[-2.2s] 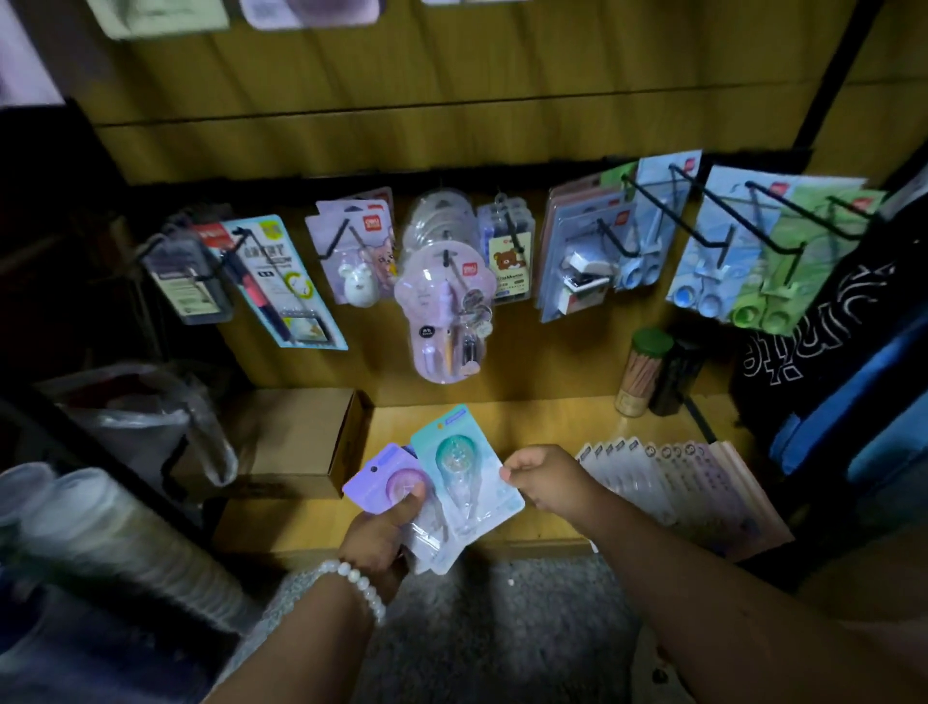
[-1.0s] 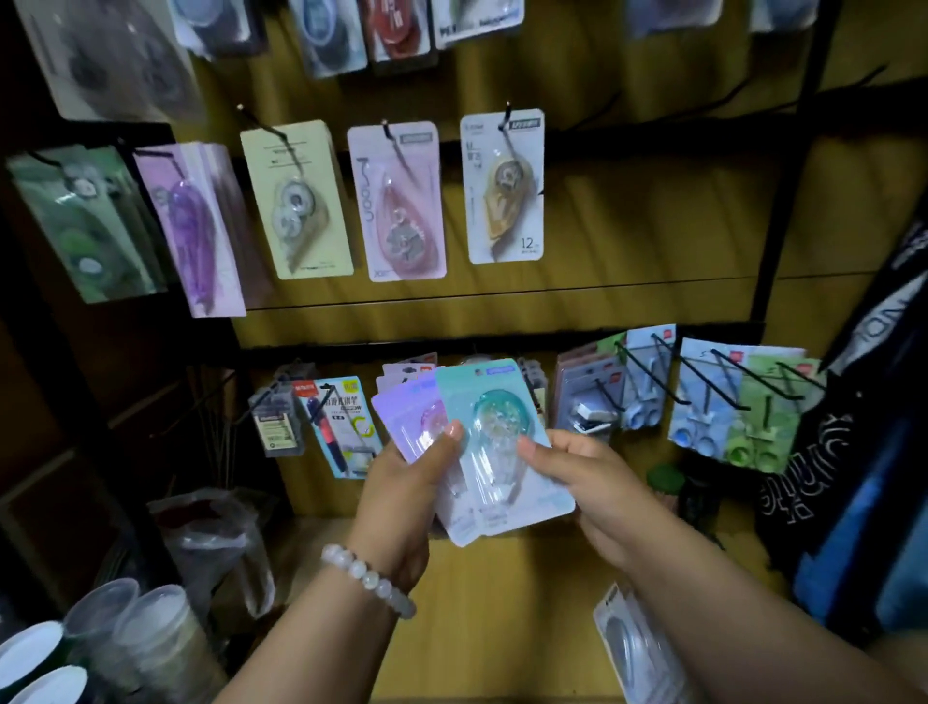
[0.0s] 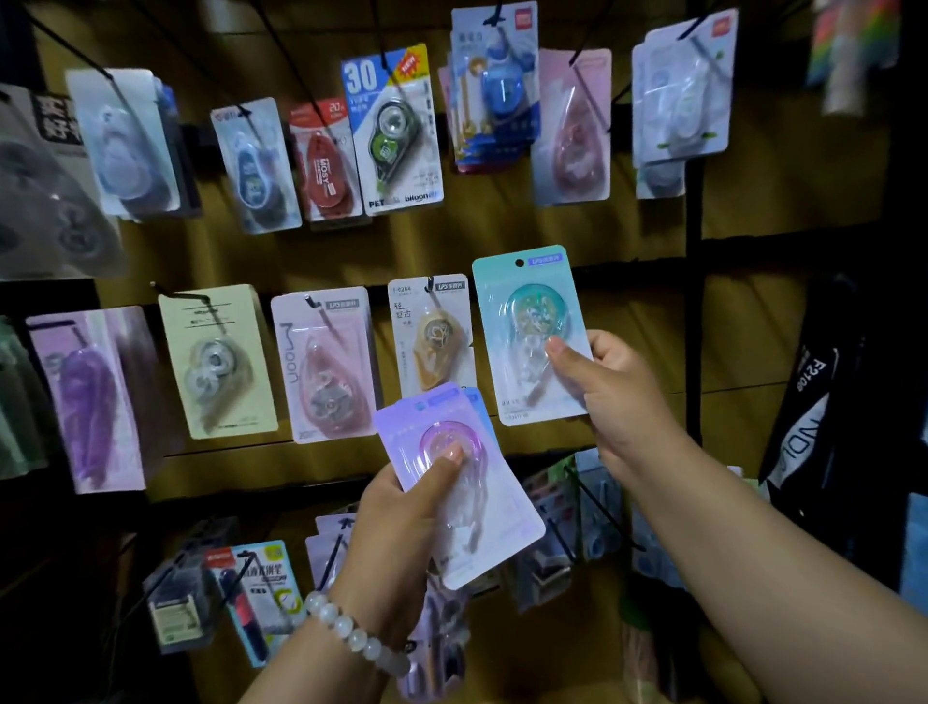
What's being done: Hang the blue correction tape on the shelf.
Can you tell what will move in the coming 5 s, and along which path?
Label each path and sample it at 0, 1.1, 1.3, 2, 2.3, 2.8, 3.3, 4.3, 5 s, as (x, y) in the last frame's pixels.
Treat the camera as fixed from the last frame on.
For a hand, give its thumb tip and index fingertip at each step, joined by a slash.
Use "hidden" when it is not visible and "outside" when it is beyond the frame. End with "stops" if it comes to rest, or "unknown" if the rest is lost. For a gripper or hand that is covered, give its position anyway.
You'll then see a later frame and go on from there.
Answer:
teal correction tape pack: (532, 335) (505, 344) (505, 344) (505, 344) (505, 344) hidden hidden hidden hidden
purple correction tape pack: (460, 482) (473, 489) (488, 491) (549, 340) (543, 344) (512, 343) (503, 358) (503, 358) hidden
blue correction tape pack: (478, 406) hidden hidden (473, 482) (468, 488) (466, 496) (489, 494) (536, 341) (512, 335)
left hand: (461, 447)/(468, 450) (477, 450)/(484, 458) (453, 440)/(490, 462) (441, 445)/(466, 478) (439, 451)/(468, 473) (439, 461)/(462, 484) (463, 463)/(486, 491) (457, 511)/(461, 530) (454, 523)/(457, 540)
right hand: (542, 335)/(544, 342) (485, 453)/(511, 488) (502, 459)/(524, 489) (591, 321)/(591, 359) (588, 327)/(584, 359) (550, 357)/(551, 380) (495, 475)/(503, 498) (548, 325)/(549, 345) (528, 344)/(548, 382)

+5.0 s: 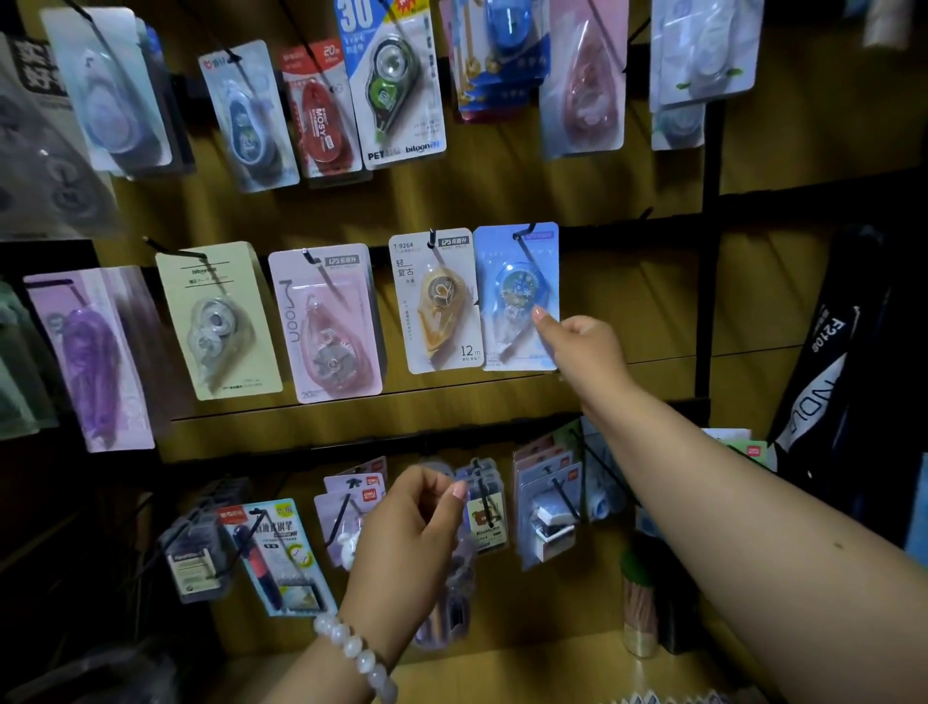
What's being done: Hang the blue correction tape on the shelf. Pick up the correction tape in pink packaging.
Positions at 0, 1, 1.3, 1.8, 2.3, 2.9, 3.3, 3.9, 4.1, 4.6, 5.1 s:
yellow correction tape on white card: hidden hidden hidden hidden hidden hidden hidden hidden hidden (624, 687) (601, 696)
left hand: (458, 479)/(462, 496) (468, 592)/(460, 620) (522, 637)/(511, 661) (560, 703)/outside outside outside outside outside outside outside outside
right hand: (534, 302)/(554, 341) (536, 455)/(542, 493) (584, 512)/(594, 553) (639, 636)/(665, 680) outside outside outside outside outside outside outside

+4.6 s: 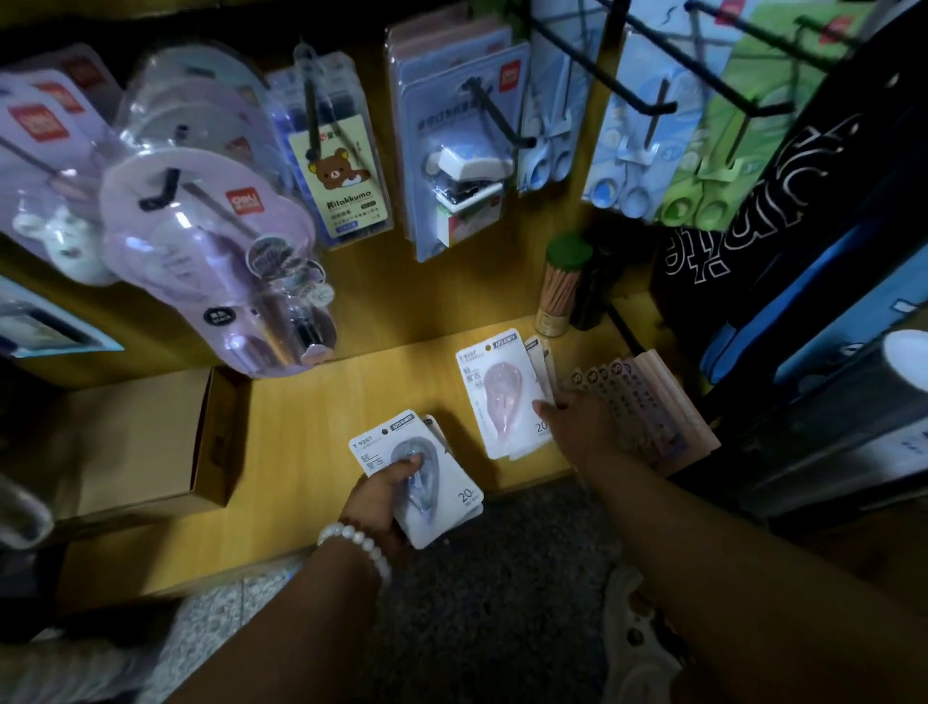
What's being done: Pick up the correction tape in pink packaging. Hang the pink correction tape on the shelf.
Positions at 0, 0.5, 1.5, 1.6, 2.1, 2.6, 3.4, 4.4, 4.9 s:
pink correction tape on white card: (502, 393) (440, 445) (466, 385) (473, 375) (563, 295) hidden hidden hidden hidden
yellow correction tape on white card: (536, 370) (520, 399) (377, 646) (387, 672) hidden hidden hidden hidden hidden
yellow correction tape on white card: hidden hidden (309, 461) (293, 459) (230, 451) hidden hidden hidden hidden
blue-grey correction tape on white card: (416, 478) (400, 515) hidden hidden hidden hidden hidden hidden hidden
left hand: (425, 456)/(421, 443) (381, 428)/(440, 420) (376, 454)/(433, 415) (375, 439)/(424, 389) (456, 456)/(489, 342) unknown
right hand: (536, 405)/(544, 413) (489, 445)/(497, 471) (552, 382)/(550, 396) (571, 375)/(567, 390) (686, 312)/(664, 339) unknown

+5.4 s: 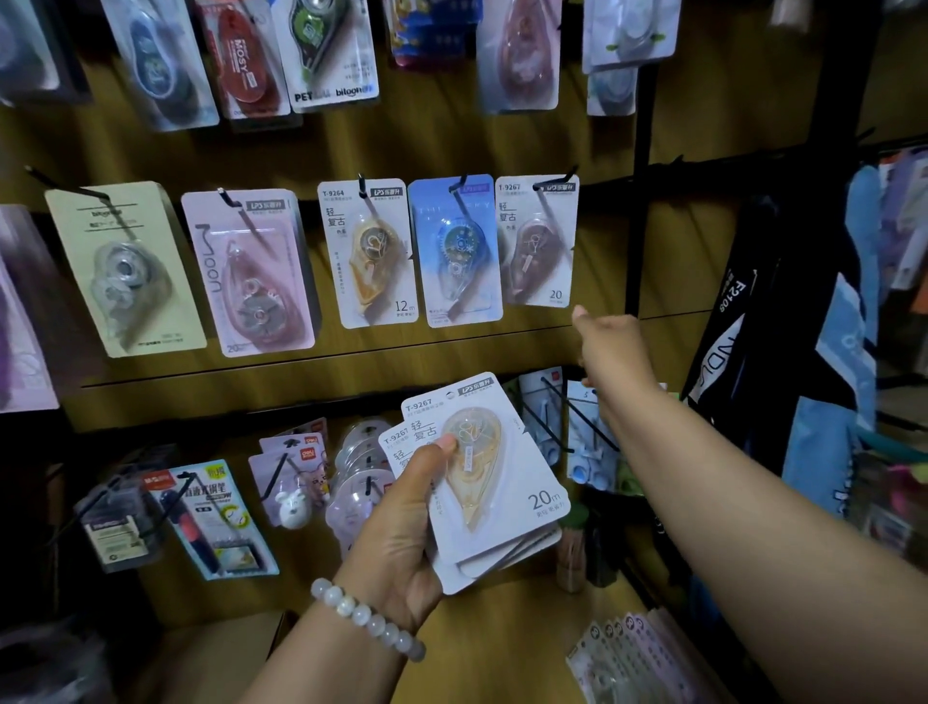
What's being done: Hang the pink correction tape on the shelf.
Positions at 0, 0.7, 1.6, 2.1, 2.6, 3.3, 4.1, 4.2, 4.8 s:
yellow correction tape on white card: (480, 464) (516, 453) (554, 240) (524, 249) (524, 249) (524, 249) (524, 249) (524, 249) hidden
yellow correction tape on white card: (402, 453) (448, 488) (478, 492) (471, 499) (502, 472) (592, 233) (550, 243) stops
blue-grey correction tape on white card: hidden hidden hidden hidden (443, 532) (466, 479) (475, 490) (476, 488) (546, 365)
left hand: (468, 443)/(486, 442) (467, 445)/(487, 444) (478, 451)/(499, 458) (473, 453)/(492, 457) (451, 449)/(487, 458) (472, 446)/(481, 447) (479, 457)/(481, 458) (484, 455)/(483, 457) (469, 464)/(474, 463)
right hand: (577, 300)/(576, 339) (520, 433)/(523, 442) (563, 231)/(566, 242) (487, 393)/(508, 431) (503, 456)/(509, 464) (603, 229)/(613, 236) (503, 367)/(521, 401) (481, 412)/(506, 445) (548, 354)/(553, 369)

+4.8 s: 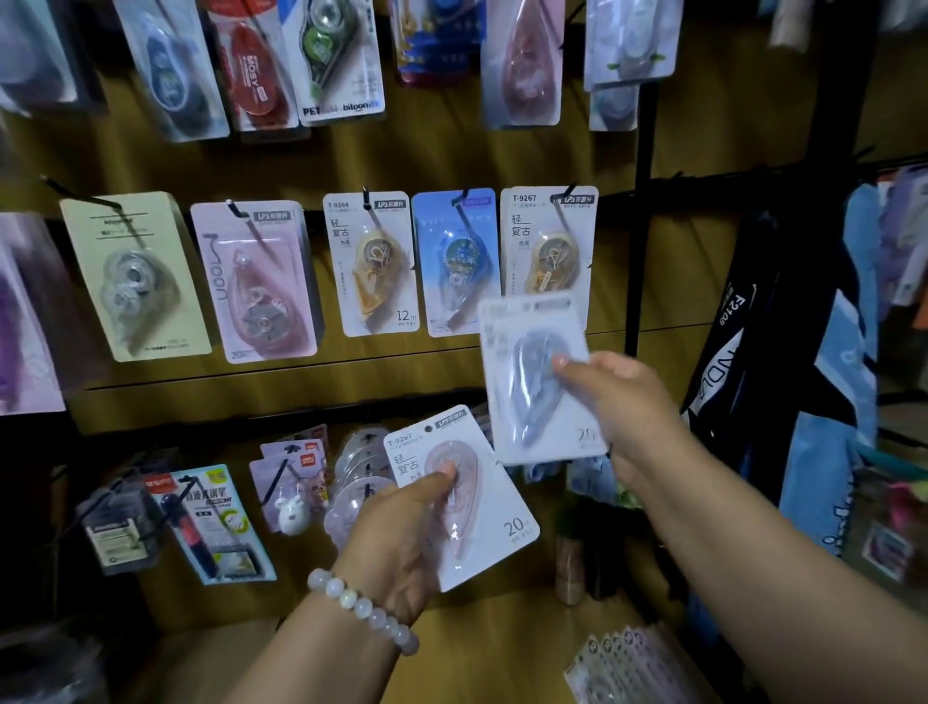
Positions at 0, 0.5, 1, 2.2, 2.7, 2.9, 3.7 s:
blue-grey correction tape on white card: (541, 377) (584, 256) (570, 266) (531, 266) (531, 266) (531, 266) hidden
pink correction tape on white card: (461, 495) (465, 481) (464, 491) (505, 452) (591, 255) (592, 254) (550, 258)
left hand: (466, 473)/(471, 472) (474, 457)/(472, 456) (471, 467)/(467, 466) (433, 468)/(444, 474) (436, 494)/(446, 496) (441, 498)/(453, 498) (444, 508)/(450, 509)
right hand: (546, 365)/(550, 381) (597, 241)/(602, 254) (590, 241)/(596, 253) (503, 432)/(505, 447) (597, 232)/(598, 254) (596, 232)/(599, 253) (559, 241)/(572, 271)

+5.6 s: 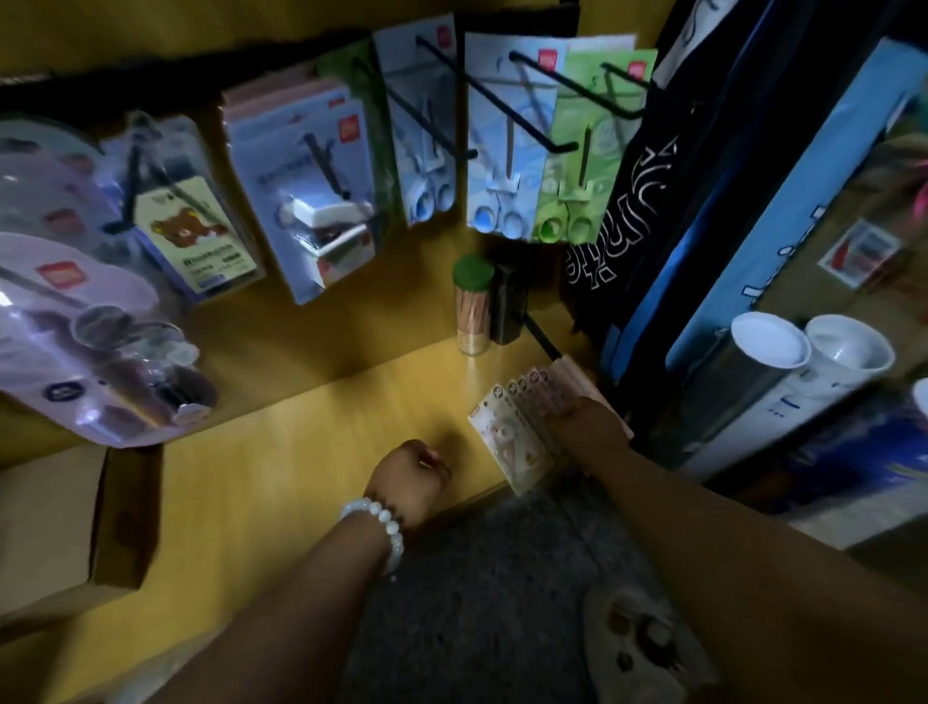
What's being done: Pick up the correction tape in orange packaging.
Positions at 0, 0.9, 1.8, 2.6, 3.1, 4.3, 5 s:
bunch of yellow and pink cartoon correction tape packs: (510, 438) (436, 435) (408, 459) (409, 481) (410, 482) (379, 539) outside
yellow cartoon correction tape packs: (536, 406) (536, 406) (502, 430) (421, 435) (424, 440) (393, 482) (354, 615)
lilac cartoon correction tape packs: hidden (544, 401) (544, 401) (544, 401) (536, 419) (462, 407) (454, 474)
left hand: (444, 467)/(445, 465) (456, 435)/(450, 451) (427, 457)/(422, 448) (425, 434)/(435, 422) (421, 448)/(436, 433) (410, 462)/(410, 448) (410, 489)/(408, 448)
right hand: (547, 413)/(554, 406) (477, 451)/(480, 455) (550, 434)/(560, 435) (494, 410)/(499, 426) (551, 449)/(584, 423) (495, 403)/(497, 419) (487, 477)/(486, 478)

